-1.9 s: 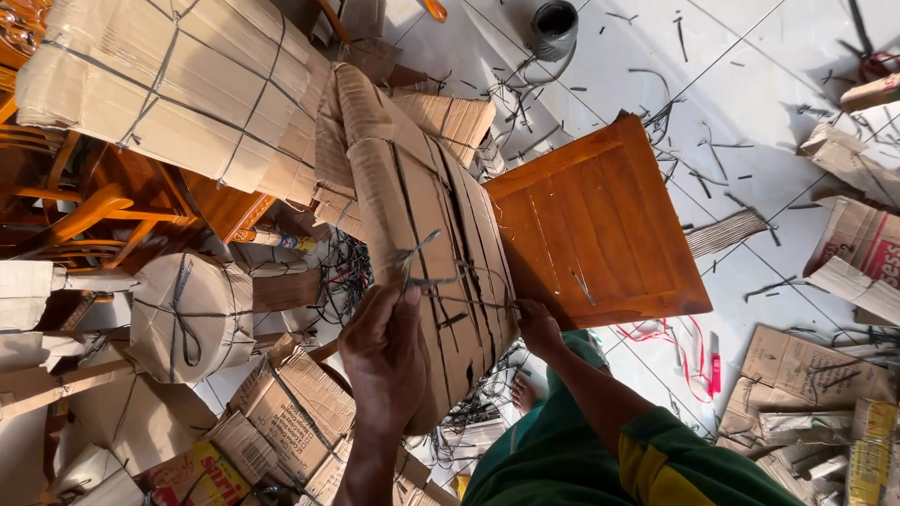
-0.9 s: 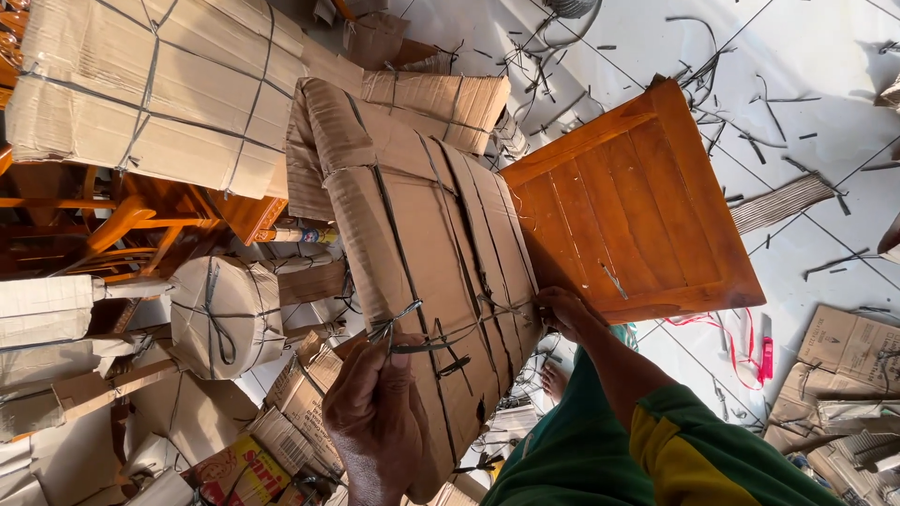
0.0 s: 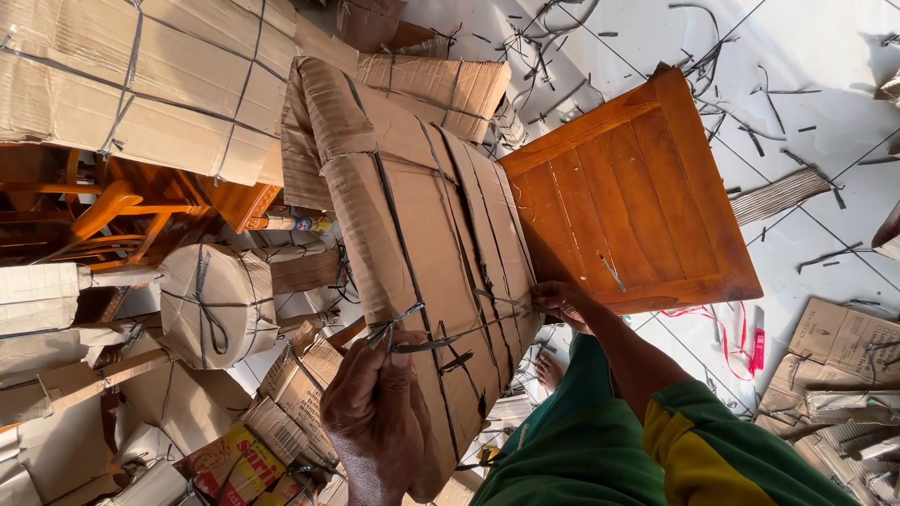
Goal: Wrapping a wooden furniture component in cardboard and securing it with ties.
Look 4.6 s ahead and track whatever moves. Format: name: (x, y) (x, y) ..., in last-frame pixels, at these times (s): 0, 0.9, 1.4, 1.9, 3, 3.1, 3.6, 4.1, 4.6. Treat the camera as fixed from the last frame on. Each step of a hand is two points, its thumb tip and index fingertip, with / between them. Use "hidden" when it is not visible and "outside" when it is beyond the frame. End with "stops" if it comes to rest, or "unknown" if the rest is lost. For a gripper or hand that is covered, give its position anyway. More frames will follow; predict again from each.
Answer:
grey plastic twine: (453, 337) (448, 332) (452, 332) (464, 353) (469, 359) (434, 321) (467, 290) (454, 287) (485, 340)
left hand: (406, 353)/(416, 341) (377, 356)/(395, 348) (386, 356)/(399, 349) (388, 356)/(400, 345) (385, 355)/(394, 333) (381, 352)/(391, 330) (379, 353)/(395, 340) (392, 356)/(409, 339) (384, 362)/(409, 359)
right hand: (539, 304)/(532, 292) (542, 309)/(536, 293) (542, 292)/(542, 292) (540, 291)/(544, 293) (551, 291)/(553, 281) (549, 290)/(547, 280) (565, 299)/(564, 310) (532, 284)/(519, 282) (589, 266)/(574, 262)

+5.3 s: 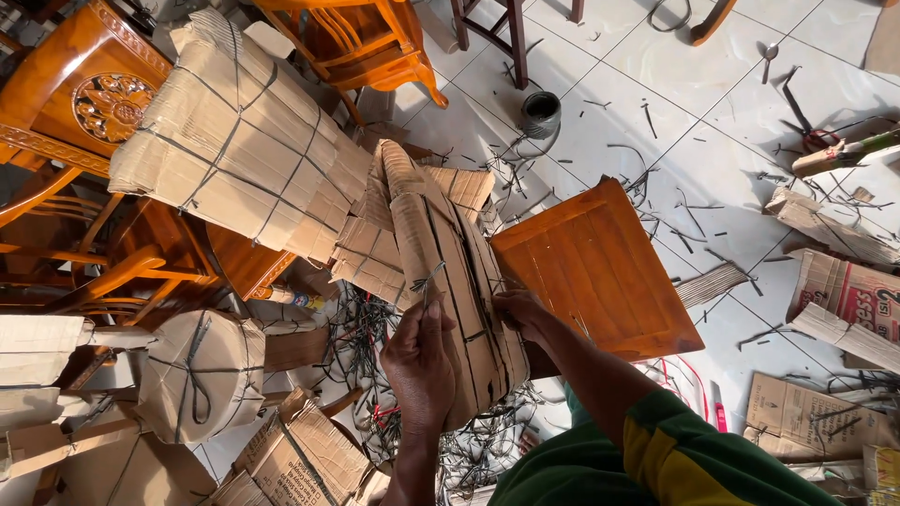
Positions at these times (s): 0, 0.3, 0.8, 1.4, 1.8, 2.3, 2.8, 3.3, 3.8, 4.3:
grey plastic twine: (461, 292) (462, 298) (464, 300) (469, 302) (479, 316) (483, 327) (472, 331) (468, 330) (473, 328) (478, 306)
left hand: (435, 309)/(445, 297) (434, 312)/(444, 299) (437, 316)/(446, 303) (437, 315)/(449, 304) (437, 306)/(445, 288) (434, 303)/(452, 306) (432, 300)/(449, 300) (426, 298)/(444, 302) (425, 299)/(443, 304) (452, 299)/(464, 294)
right hand: (492, 298)/(494, 303) (492, 301)/(491, 311) (507, 303)/(507, 278) (518, 287)/(514, 292) (548, 303)/(537, 303) (553, 317)/(544, 312) (516, 354)/(495, 351) (532, 342)/(506, 337) (551, 322)/(533, 316) (547, 297)/(524, 289)

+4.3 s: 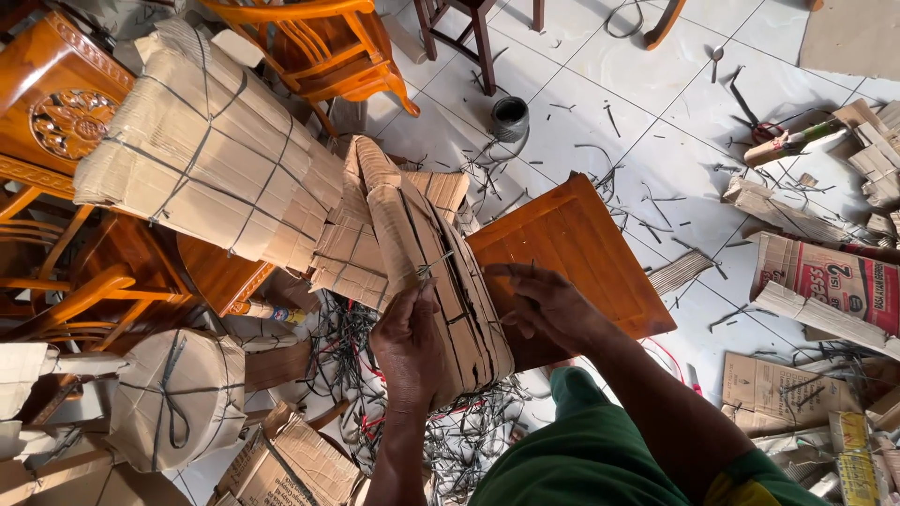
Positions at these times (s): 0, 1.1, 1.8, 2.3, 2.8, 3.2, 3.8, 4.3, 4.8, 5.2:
grey plastic twine: (453, 292) (356, 297) (435, 324) (437, 328) (437, 327) (433, 320) (433, 321) (437, 319) stops
left hand: (425, 285)/(436, 280) (434, 303)/(435, 323) (396, 301)/(420, 334) (403, 303)/(423, 336) (398, 306)/(419, 332) (396, 305)/(418, 329) (396, 301)/(419, 326) (399, 299)/(424, 315) (401, 297)/(424, 313) (400, 294)/(426, 307)
right hand: (518, 280)/(497, 276) (311, 262)/(278, 271) (490, 337)/(474, 306) (491, 331)/(474, 326) (488, 347)/(481, 341) (473, 341)/(469, 340) (466, 335)/(462, 332) (462, 338)/(470, 336) (471, 329)/(471, 326) (474, 334)/(466, 332)

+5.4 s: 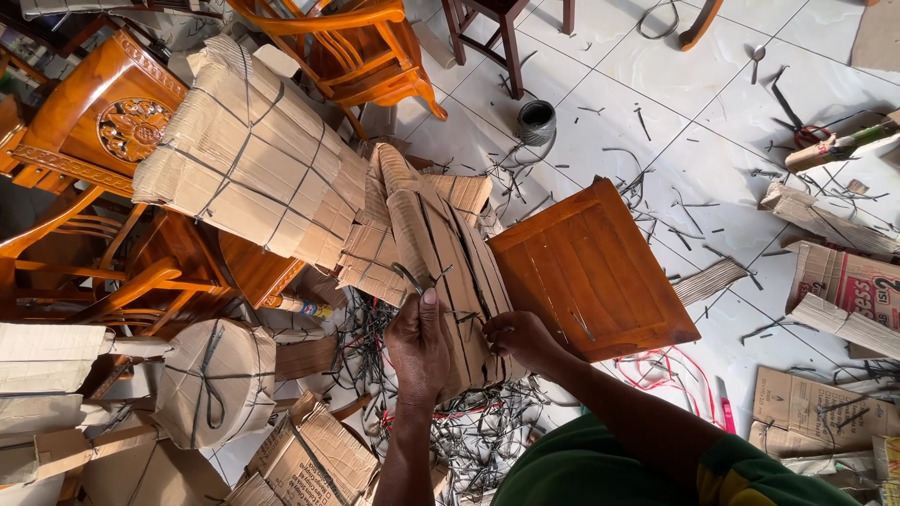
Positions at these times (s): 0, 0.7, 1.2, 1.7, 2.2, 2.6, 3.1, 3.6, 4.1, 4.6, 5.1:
grey plastic twine: (458, 316) (465, 319) (496, 324) (407, 274) (451, 264) (459, 275) (461, 300) (469, 293) (472, 279) (466, 278) (463, 277)
left hand: (424, 295)/(446, 312) (421, 290)/(444, 306) (433, 287)/(445, 311) (459, 291)/(466, 294) (431, 286)/(449, 284) (432, 289)/(450, 287) (429, 286)/(443, 277) (476, 292)/(470, 286) (451, 284)/(455, 286) stops
right hand: (496, 338)/(486, 334) (509, 342)/(512, 337) (547, 285)/(549, 305) (354, 234)/(348, 252) (488, 315)/(483, 296) (476, 334)/(478, 333) (472, 304)/(471, 306) (472, 309)/(465, 301) (474, 310)/(477, 309) (469, 314)/(469, 315) (470, 306)/(469, 300)

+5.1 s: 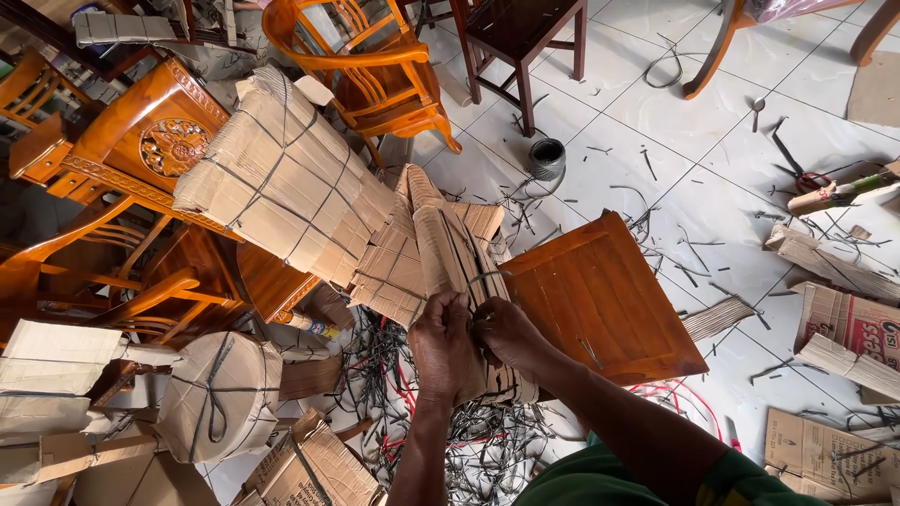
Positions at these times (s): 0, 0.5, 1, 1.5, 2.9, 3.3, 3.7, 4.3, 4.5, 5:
grey plastic twine: (472, 295) (472, 310) (476, 312) (483, 305) (478, 288) (418, 294) (358, 233) (428, 278) (453, 299) (462, 299)
left hand: (462, 297)/(466, 302) (463, 296)/(466, 300) (464, 296)/(467, 300) (459, 292)/(468, 306) (488, 305)/(482, 322) (455, 296)/(469, 321) (432, 296)/(453, 323) (438, 298)/(464, 318) (448, 310)/(458, 331) (451, 319)/(459, 325)
right hand: (477, 325)/(476, 320) (478, 324)/(476, 321) (485, 309)/(490, 316) (508, 301)/(516, 314) (495, 279)/(505, 299) (395, 262)/(402, 272) (350, 191)/(355, 112) (475, 296)/(480, 300) (490, 269)/(497, 287) (486, 260)/(488, 283)

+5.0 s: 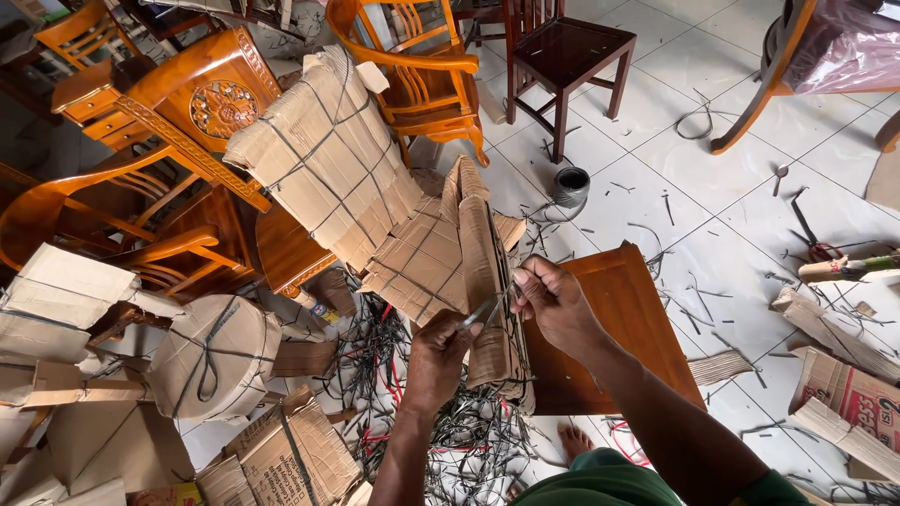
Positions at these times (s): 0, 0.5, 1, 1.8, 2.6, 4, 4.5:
grey plastic twine: (489, 305) (491, 295) (479, 299) (477, 302) (487, 309) (488, 338) (481, 330)
right hand: (517, 271)/(516, 294) (524, 268)/(520, 285) (511, 317)/(512, 321) (500, 329)/(486, 321) (508, 316)/(516, 318) (516, 329)/(520, 332) (512, 323)/(517, 330)

